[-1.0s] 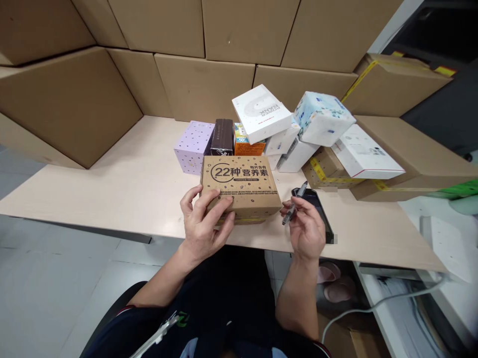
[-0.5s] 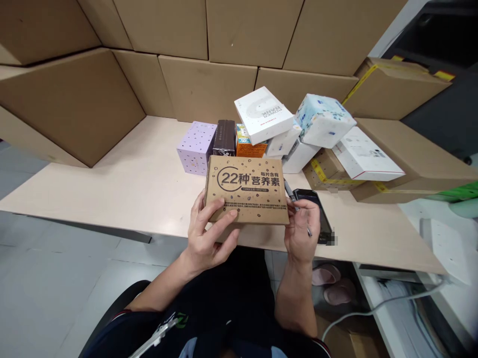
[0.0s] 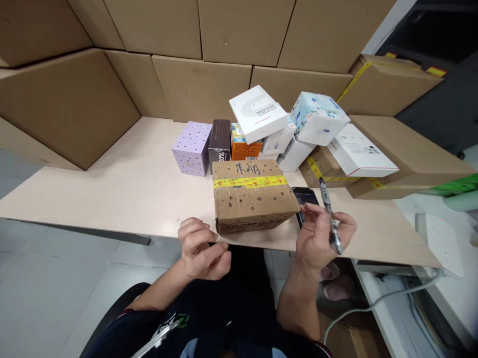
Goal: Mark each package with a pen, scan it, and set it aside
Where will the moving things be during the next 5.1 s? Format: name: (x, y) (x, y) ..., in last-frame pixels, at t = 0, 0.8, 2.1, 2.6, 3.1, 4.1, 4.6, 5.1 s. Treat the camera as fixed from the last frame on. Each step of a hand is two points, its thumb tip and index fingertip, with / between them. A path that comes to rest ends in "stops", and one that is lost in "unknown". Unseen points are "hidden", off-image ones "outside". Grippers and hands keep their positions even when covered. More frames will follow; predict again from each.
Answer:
brown printed cardboard box with yellow tape: (252, 195) (248, 191) (249, 190) (232, 181) (233, 180) (225, 183) (216, 178) (215, 178)
black and gray pen: (330, 214) hidden hidden (271, 207) (266, 212) stops
black handheld scanner: (305, 200) (305, 200) (305, 200) (305, 200) (308, 209) (272, 203) (243, 195) (247, 195)
left hand: (225, 247)/(227, 248) (249, 221)/(252, 211) (245, 217)/(247, 206) (228, 204)/(231, 193) (229, 206)/(230, 193) (228, 211)/(234, 198) (231, 211)/(232, 185) (233, 213)/(235, 187)
right hand: (324, 213)/(334, 216) (287, 194)/(285, 189) (324, 192)/(323, 184) (274, 203)/(262, 192) (293, 216)/(323, 203) (260, 221)/(304, 198) (249, 216)/(284, 189) (249, 216)/(284, 187)

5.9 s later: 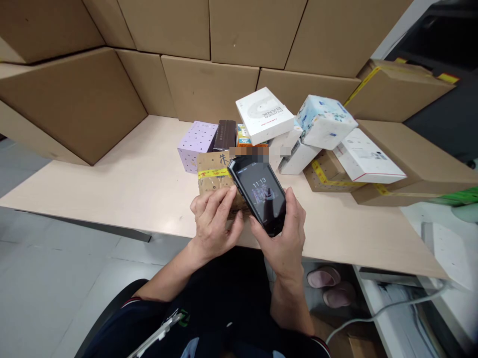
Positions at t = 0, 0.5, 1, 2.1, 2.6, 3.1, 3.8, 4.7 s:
brown printed cardboard box with yellow tape: (220, 176) (221, 177) (237, 185) (242, 187) hidden hidden (162, 137) (162, 137)
black handheld scanner: (258, 193) (260, 192) (311, 208) (318, 221) (316, 219) (320, 223) stops
left hand: (237, 212)/(237, 187) (237, 212)/(237, 186) (219, 209)/(202, 176) (218, 222)/(219, 171) unknown
right hand: (253, 216)/(290, 188) (252, 216)/(291, 188) (293, 225)/(343, 210) (309, 231)/(342, 218) (311, 228)/(332, 217) (281, 224)/(286, 212) stops

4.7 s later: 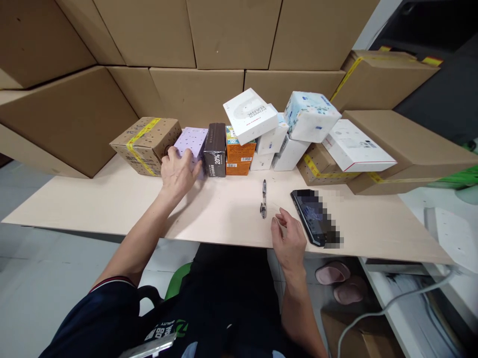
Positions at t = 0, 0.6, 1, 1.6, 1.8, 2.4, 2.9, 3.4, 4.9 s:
lilac dotted box: (191, 144) (177, 200) (224, 201) (223, 199) (223, 200) (228, 196) (228, 194) (226, 194) (217, 189)
black and gray pen: (264, 199) (264, 199) (264, 199) (264, 199) (264, 199) (264, 199) (264, 199) hidden (273, 177)
left hand: (201, 164)/(191, 155) (170, 232)/(149, 194) (205, 222)/(194, 185) (202, 222)/(195, 205) (193, 217)/(195, 209) (204, 222)/(197, 200) (203, 220)/(200, 204) (198, 215)/(195, 202) (249, 209)/(252, 199)
right hand: (275, 221)/(278, 209) (262, 218)/(264, 205) (256, 222)/(254, 204) (260, 230)/(254, 200) (258, 228)/(254, 201) (265, 228)/(261, 203) (265, 223)/(259, 205) (261, 206)/(256, 200) (242, 172)/(244, 179)

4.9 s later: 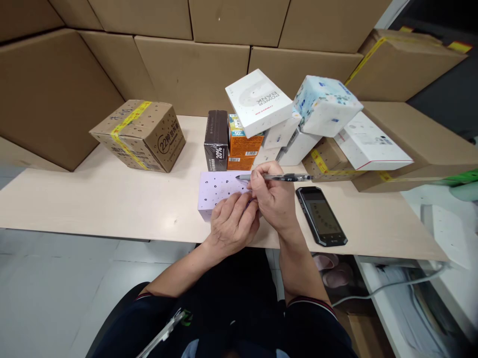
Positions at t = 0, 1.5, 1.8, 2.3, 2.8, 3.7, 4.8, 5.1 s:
lilac dotted box: (222, 191) (233, 195) (232, 188) (233, 189) (226, 187) (214, 183) stops
black and gray pen: (288, 178) hidden (264, 211) stops
black handheld scanner: (321, 215) (321, 215) (312, 206) (308, 207) (270, 187) (251, 188) stops
left hand: (256, 211)/(260, 201) (253, 211)/(257, 203) (251, 201)/(256, 194) (227, 206)/(236, 201) (230, 205)/(236, 193) (232, 203)/(230, 184) stops
right hand: (252, 171)/(252, 179) (268, 200)/(257, 187) (295, 211)/(315, 193) (301, 218)/(327, 204) (262, 211)/(295, 184) (246, 210)/(274, 181) stops

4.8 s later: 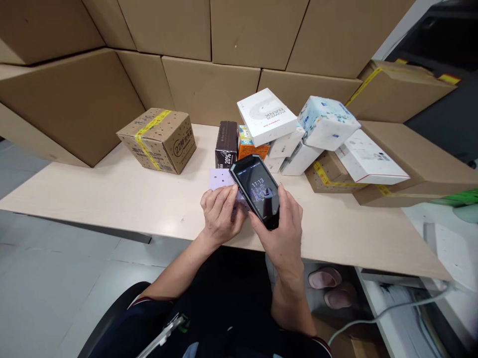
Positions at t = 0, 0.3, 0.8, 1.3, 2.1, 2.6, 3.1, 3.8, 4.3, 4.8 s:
lilac dotted box: (223, 183) (224, 183) (230, 185) (241, 190) (225, 196) (148, 179) (151, 169) stops
dark brown box: (227, 144) (227, 144) (227, 144) (227, 144) (227, 144) (227, 144) (227, 144) (219, 163) (215, 189) (247, 208)
black and gray pen: (269, 214) (269, 214) (269, 214) (269, 214) (269, 214) (269, 214) (269, 214) (271, 199) (283, 190) (292, 208)
black handheld scanner: (258, 191) (259, 191) (269, 191) (316, 212) (317, 213) (317, 212) (325, 216) stops
left hand: (239, 205)/(239, 186) (239, 205)/(239, 187) (238, 205)/(238, 186) (237, 206)/(241, 188) (209, 214)/(203, 183) (136, 193)/(119, 165) (201, 181)/(199, 165) (210, 175)/(208, 155) (199, 205)/(185, 177) (217, 207)/(215, 183)
right hand: (253, 211)/(280, 184) (252, 211)/(280, 184) (259, 212)/(292, 185) (304, 224)/(337, 211) (308, 222)/(331, 213) (314, 220)/(327, 210) (278, 212)/(283, 201) (269, 212)/(267, 197) (280, 209)/(275, 196) (283, 215)/(286, 204)

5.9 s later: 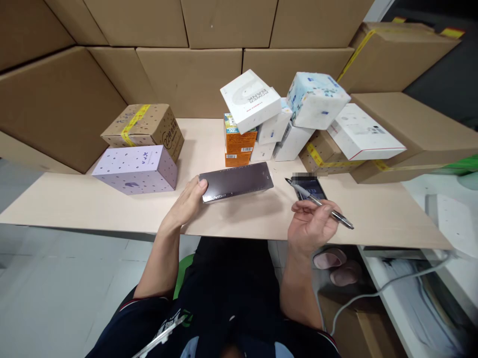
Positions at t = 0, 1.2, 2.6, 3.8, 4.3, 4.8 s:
dark brown box: (235, 183) (233, 190) (236, 182) (235, 184) (233, 185) (219, 190)
black and gray pen: (319, 203) (277, 193) (310, 191) (264, 202) (264, 202) hidden
black handheld scanner: (309, 190) (309, 190) (309, 190) (309, 195) (289, 183) (247, 179)
left hand: (205, 180)/(212, 176) (231, 208)/(229, 196) (229, 200)/(226, 187) (226, 194)/(221, 180) (224, 194)/(222, 184) (224, 194)/(223, 180)
right hand: (332, 206)/(325, 204) (258, 186)/(251, 184) (300, 181)/(299, 172) (301, 205)/(324, 195) (277, 207)/(318, 183) (242, 200)/(269, 173)

